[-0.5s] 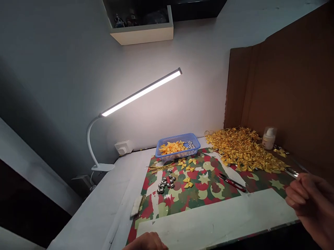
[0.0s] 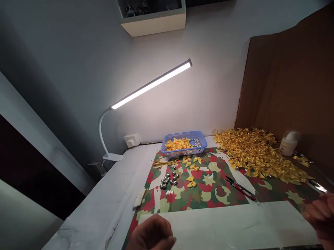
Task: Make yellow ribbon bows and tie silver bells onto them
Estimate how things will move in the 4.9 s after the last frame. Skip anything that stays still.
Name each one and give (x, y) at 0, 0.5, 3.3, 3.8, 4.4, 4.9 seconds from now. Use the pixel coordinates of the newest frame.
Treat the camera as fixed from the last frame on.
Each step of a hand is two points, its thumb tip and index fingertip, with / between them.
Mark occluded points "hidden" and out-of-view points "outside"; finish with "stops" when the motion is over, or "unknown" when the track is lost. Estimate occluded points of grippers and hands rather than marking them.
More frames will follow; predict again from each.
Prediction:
yellow ribbon bow: (192, 181) (192, 181) (199, 217) (191, 210) (182, 202) (184, 204)

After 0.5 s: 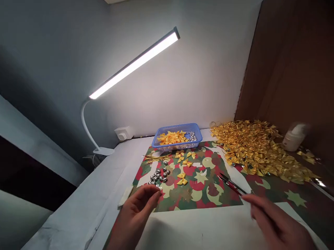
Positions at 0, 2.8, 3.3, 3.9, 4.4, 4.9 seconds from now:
yellow ribbon bow: (182, 178) (187, 219) (178, 212) (169, 203) (172, 206) (171, 200)
right hand: (252, 206)/(245, 198) (175, 207)/(179, 220) (180, 203)/(187, 196) (172, 207)/(169, 209) (173, 205)/(166, 206) (176, 204)/(171, 208)

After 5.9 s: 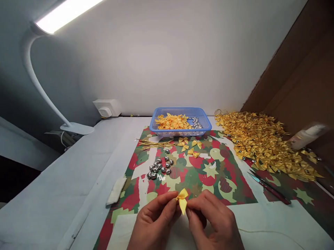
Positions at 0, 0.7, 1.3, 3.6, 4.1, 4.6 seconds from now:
yellow ribbon bow: (182, 199) (190, 209) (191, 213) (185, 215) (187, 213) (188, 211)
needle with pale thread: (266, 232) (249, 230) hidden (203, 233) (196, 211) hidden
left hand: (179, 198)/(177, 193) (184, 205)/(186, 199) (186, 205)/(189, 198) (182, 223)/(179, 214) unknown
right hand: (193, 206)/(185, 215) (195, 210)/(189, 216) (196, 210)/(190, 217) (196, 233)/(191, 232) (206, 207)/(201, 216) (194, 208)/(194, 223)

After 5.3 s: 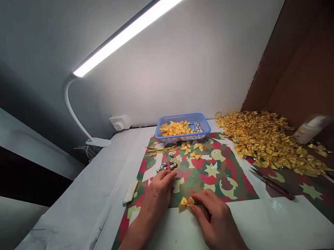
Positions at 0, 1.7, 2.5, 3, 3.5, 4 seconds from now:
yellow ribbon bow: (186, 203) hidden (199, 210) (200, 208) (211, 219) (210, 216)
small silver bell: hidden (196, 214) (195, 212) (196, 211) (206, 220) (205, 219)
needle with pale thread: hidden hidden (220, 202) (230, 201) (237, 201) (243, 201)
left hand: (173, 182)/(182, 177) (188, 212)/(196, 201) (195, 214)/(198, 206) (195, 212)/(199, 215) (191, 212)/(192, 206) (205, 203)/(210, 207)
right hand: (197, 202)/(190, 205) (199, 204)/(192, 207) (258, 178)/(253, 181) unknown

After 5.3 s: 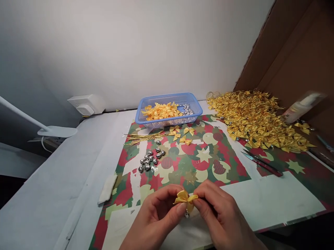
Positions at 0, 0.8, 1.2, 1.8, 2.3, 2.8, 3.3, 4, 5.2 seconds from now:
yellow ribbon bow: (186, 200) (183, 195) (184, 195) (185, 195) (187, 199) (190, 198) (188, 199) (192, 208) (186, 203)
small silver bell: (187, 214) (186, 214) (187, 214) (187, 213) (187, 214) (186, 214) (184, 216) (183, 221) (182, 221)
left hand: (189, 201)/(188, 199) (183, 192)/(181, 196) (182, 192)/(181, 196) (186, 194)/(182, 195) (186, 200)/(184, 201) (186, 202)/(187, 206) (184, 203)/(187, 206) (183, 208)/(199, 212) (179, 200)/(192, 205)
right hand: (198, 198)/(195, 212) (201, 204)/(191, 207) (202, 204)/(193, 208) (202, 204)/(196, 214) (201, 204)/(192, 211) (199, 203)/(195, 197) (201, 199)/(195, 190) (193, 193)/(192, 205) (195, 192)/(192, 206)

